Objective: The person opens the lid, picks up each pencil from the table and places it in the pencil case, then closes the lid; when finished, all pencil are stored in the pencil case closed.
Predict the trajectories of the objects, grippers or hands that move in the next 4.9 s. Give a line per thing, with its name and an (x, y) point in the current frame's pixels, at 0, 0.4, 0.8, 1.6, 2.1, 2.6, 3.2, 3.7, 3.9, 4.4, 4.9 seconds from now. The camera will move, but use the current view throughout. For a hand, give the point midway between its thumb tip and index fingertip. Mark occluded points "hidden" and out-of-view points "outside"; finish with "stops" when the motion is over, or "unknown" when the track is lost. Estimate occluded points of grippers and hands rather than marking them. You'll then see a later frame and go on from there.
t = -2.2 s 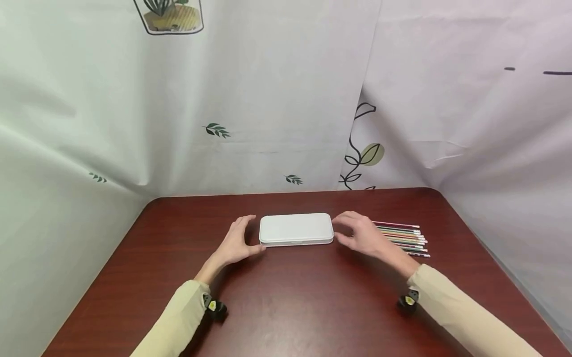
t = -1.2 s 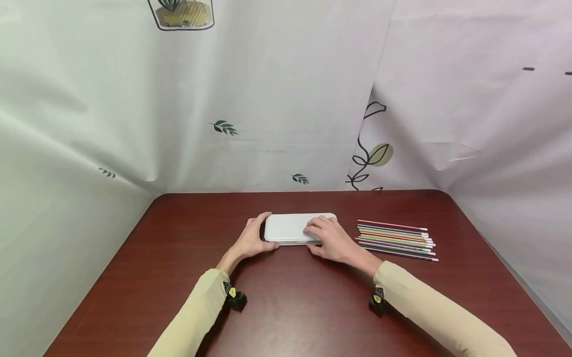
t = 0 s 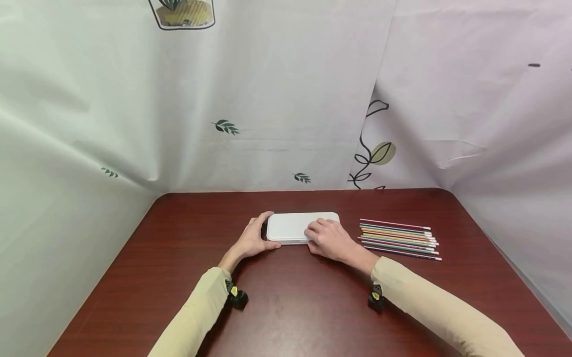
white pencil case: (303, 228) (303, 228) (303, 228) (303, 227) (303, 227) (303, 225) (304, 220) stops
right hand: (304, 239) (305, 239) (306, 238) (306, 234) (315, 224) (326, 211) (327, 197) (329, 187) stops

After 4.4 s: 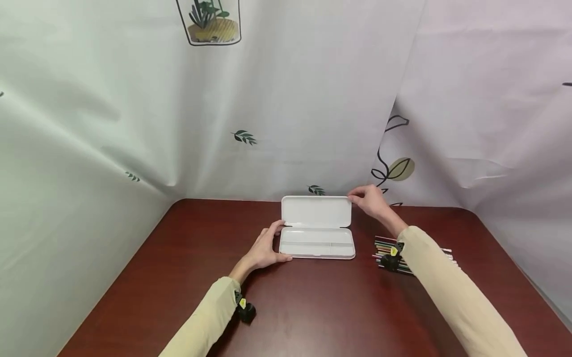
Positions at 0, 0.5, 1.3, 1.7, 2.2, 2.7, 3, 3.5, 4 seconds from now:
right hand: (346, 199) (346, 199) (350, 201) (370, 214) (425, 255) (449, 280) (449, 283) (447, 284) (445, 285)

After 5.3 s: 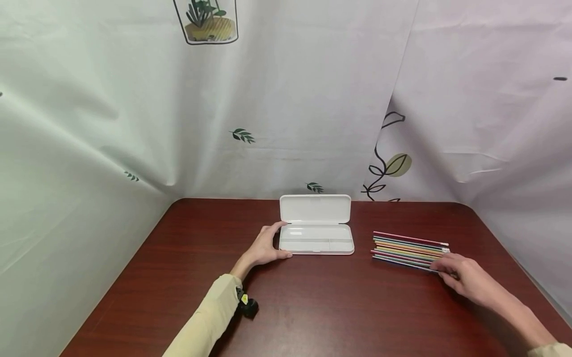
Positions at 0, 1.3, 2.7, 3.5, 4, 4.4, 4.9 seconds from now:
dark blue pencil: (412, 264) (379, 244) (340, 232) (324, 231) (319, 233) stops
right hand: (437, 277) (400, 252) (360, 234) (343, 232) (337, 234) (334, 236) (333, 237)

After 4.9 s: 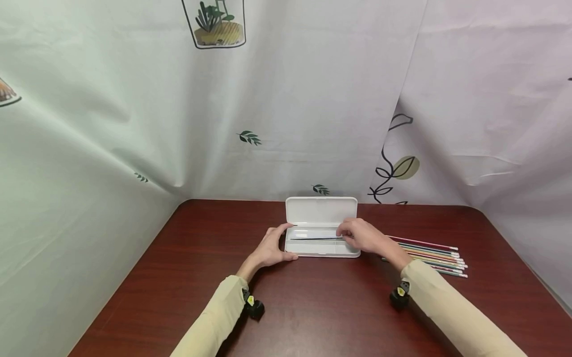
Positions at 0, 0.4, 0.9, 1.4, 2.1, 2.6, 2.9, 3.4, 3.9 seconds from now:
right hand: (339, 239) (345, 233) (399, 250) (447, 272) (450, 277) stops

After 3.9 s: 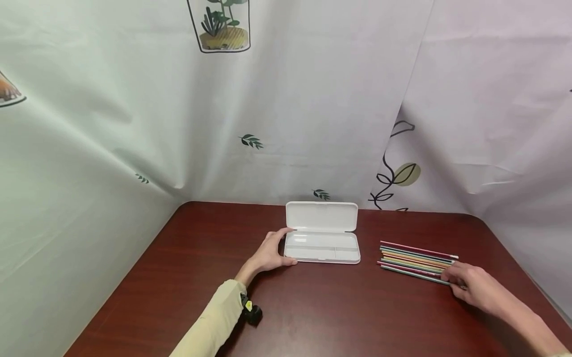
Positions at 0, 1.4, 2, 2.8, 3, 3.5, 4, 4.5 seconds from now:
teal pencil: (421, 277) (383, 250) (364, 244) (344, 240) (338, 239) (328, 239) (324, 240) (322, 242)
right hand: (447, 287) (407, 259) (387, 250) (366, 245) (361, 244) (352, 243) (345, 244) (342, 245)

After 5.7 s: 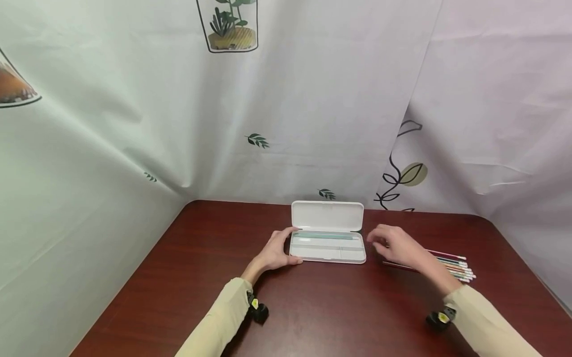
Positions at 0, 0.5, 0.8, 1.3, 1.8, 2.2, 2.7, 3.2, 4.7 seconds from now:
pinkish-red pencil: (417, 270) (417, 270) (417, 270) (417, 270) (425, 272) (425, 273) (425, 273) (414, 263) (360, 243)
right hand: (370, 246) (434, 271) (447, 281) (450, 282) (451, 284) (451, 285) (450, 285) (440, 275) (384, 250)

